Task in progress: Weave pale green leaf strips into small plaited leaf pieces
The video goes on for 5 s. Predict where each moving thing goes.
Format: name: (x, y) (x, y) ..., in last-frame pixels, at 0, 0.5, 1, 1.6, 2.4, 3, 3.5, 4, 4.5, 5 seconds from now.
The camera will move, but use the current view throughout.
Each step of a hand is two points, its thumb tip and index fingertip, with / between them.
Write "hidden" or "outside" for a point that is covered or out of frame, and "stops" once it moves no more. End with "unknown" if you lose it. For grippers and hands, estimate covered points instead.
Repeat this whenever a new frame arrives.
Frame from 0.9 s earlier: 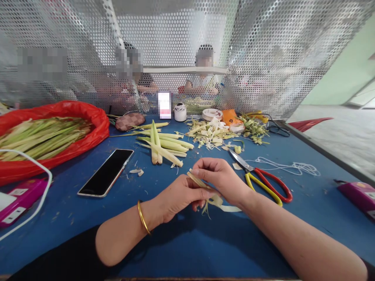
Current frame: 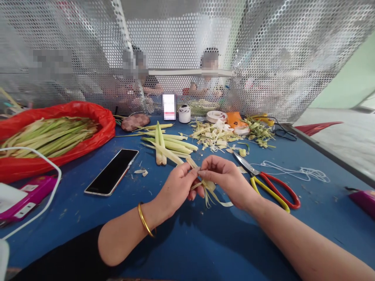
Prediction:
partly plaited pale green leaf strips: (205, 183) (203, 180) (208, 183) (214, 197) (202, 172) (205, 176) (208, 177) (195, 160) stops
left hand: (202, 166)/(202, 176) (199, 162)/(196, 174) (213, 177)/(209, 185) (222, 195)/(214, 207) (204, 165)/(207, 175) (208, 170)/(214, 182) (212, 178)/(210, 185) (201, 162)/(204, 164) (200, 163)/(202, 165) (199, 164)/(199, 168)
right hand: (198, 171)/(204, 172) (199, 168)/(203, 175) (204, 167)/(208, 172) (202, 168)/(204, 173) (210, 157)/(214, 172) (211, 159)/(216, 168) (211, 158)/(214, 167) (197, 178)/(196, 182) (196, 185)/(200, 196) (207, 166)/(206, 162)

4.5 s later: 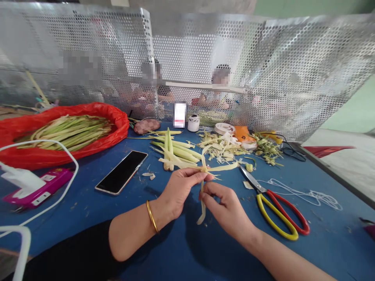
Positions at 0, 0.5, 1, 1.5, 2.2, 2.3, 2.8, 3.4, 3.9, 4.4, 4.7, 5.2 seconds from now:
partly plaited pale green leaf strips: (204, 170) (207, 171) (208, 176) (210, 179) (212, 190) (212, 190) (216, 203) (221, 210) (213, 188) (207, 183) (208, 184) (206, 186)
left hand: (210, 173)/(212, 174) (208, 174)/(208, 177) (214, 176)/(206, 182) (215, 179)/(213, 185) (221, 190)/(219, 200) (221, 187)/(217, 197) (227, 199)/(220, 224) (229, 205)/(216, 225) (213, 182)/(210, 193) (211, 175)/(206, 183) (211, 174)/(207, 182) (209, 176)/(203, 184)
right hand: (203, 194)/(207, 206) (217, 176)/(215, 172) (213, 181)/(218, 194) (213, 173)/(211, 183) (213, 176)/(216, 184) (213, 175)/(218, 188) (207, 185)/(211, 191) (208, 183)/(213, 189) (212, 174)/(211, 184) (210, 177)/(215, 189) (211, 176)/(217, 189) (203, 185)/(210, 184)

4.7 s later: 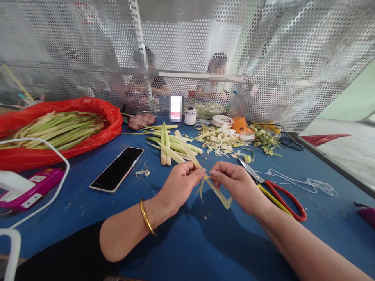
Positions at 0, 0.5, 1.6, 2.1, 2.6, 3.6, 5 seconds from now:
partly plaited pale green leaf strips: (206, 177) (204, 180) (204, 177) (205, 174) (207, 177) (205, 168) (204, 171)
left hand: (208, 168)/(204, 176) (206, 169)/(200, 178) (205, 166)/(201, 173) (210, 165)/(202, 176) (209, 177)/(207, 185) (204, 168)/(208, 168) (201, 164)/(206, 171)
right hand: (208, 170)/(214, 182) (201, 179)/(207, 178) (204, 180)/(205, 176) (208, 172)/(208, 175) (212, 170)/(208, 176) (212, 171)/(212, 175) (212, 174)/(213, 180)

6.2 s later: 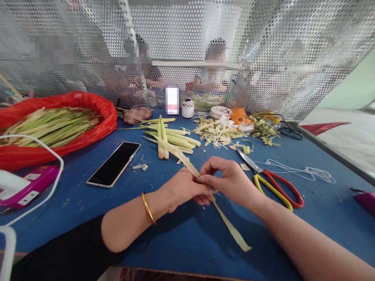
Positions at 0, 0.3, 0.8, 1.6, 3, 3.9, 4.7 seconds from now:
partly plaited pale green leaf strips: (210, 191) (211, 194) (205, 174) (204, 167) (201, 162) (199, 159) (199, 163)
left hand: (217, 191)/(215, 195) (218, 193)/(218, 197) (209, 166)/(211, 177) (205, 165)/(207, 170) (204, 167)/(203, 161) (199, 156)/(204, 158) (201, 161)/(201, 162)
right hand: (200, 175)/(204, 181) (205, 171)/(208, 177) (208, 167)/(206, 173) (214, 159)/(211, 162) (193, 182)/(205, 191) (209, 156)/(209, 162) (216, 153)/(218, 168)

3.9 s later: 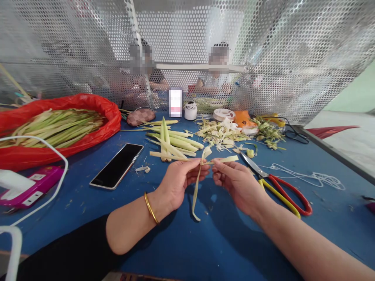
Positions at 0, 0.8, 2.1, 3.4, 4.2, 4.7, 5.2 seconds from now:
partly plaited pale green leaf strips: (203, 162) (203, 166) (209, 170) (202, 166) (201, 163) (209, 182) (201, 175)
left hand: (203, 159)/(208, 161) (205, 164)/(205, 165) (208, 169)/(215, 172) (209, 166)/(206, 164) (202, 163)/(203, 160) (214, 181)/(214, 191) (210, 174)/(207, 179)
right hand: (213, 160)/(213, 165) (221, 157)/(223, 172) (215, 159)/(211, 168) (200, 179)/(205, 192) (211, 167)/(209, 166) (212, 166)/(211, 161) (207, 191)/(202, 195)

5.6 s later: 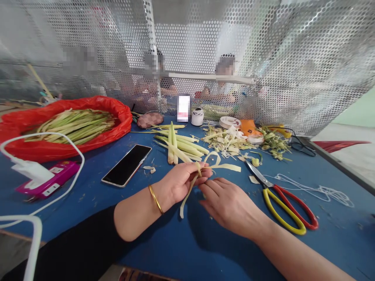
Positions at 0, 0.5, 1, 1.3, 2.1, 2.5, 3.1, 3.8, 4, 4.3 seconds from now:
partly plaited pale green leaf strips: (200, 169) (208, 175) (215, 174) (215, 173) (201, 163) (216, 176) (216, 176) (207, 166) (211, 169) (217, 178)
left hand: (205, 163)/(207, 165) (218, 174)/(213, 177) (218, 172)/(218, 176) (217, 171)/(220, 173) (208, 163)/(207, 163) (219, 180)/(219, 181) (224, 181)/(219, 180) (208, 165)/(206, 166) (211, 169)/(211, 169) (216, 179)/(216, 175)
right hand: (202, 197)/(202, 196) (200, 195)/(198, 198) (220, 169)/(220, 175) (219, 168)/(218, 174) (214, 173)/(216, 178) (223, 171)/(219, 176) (219, 169)/(220, 179) (223, 172)/(215, 167) (221, 174)/(217, 172) (234, 160)/(230, 163)

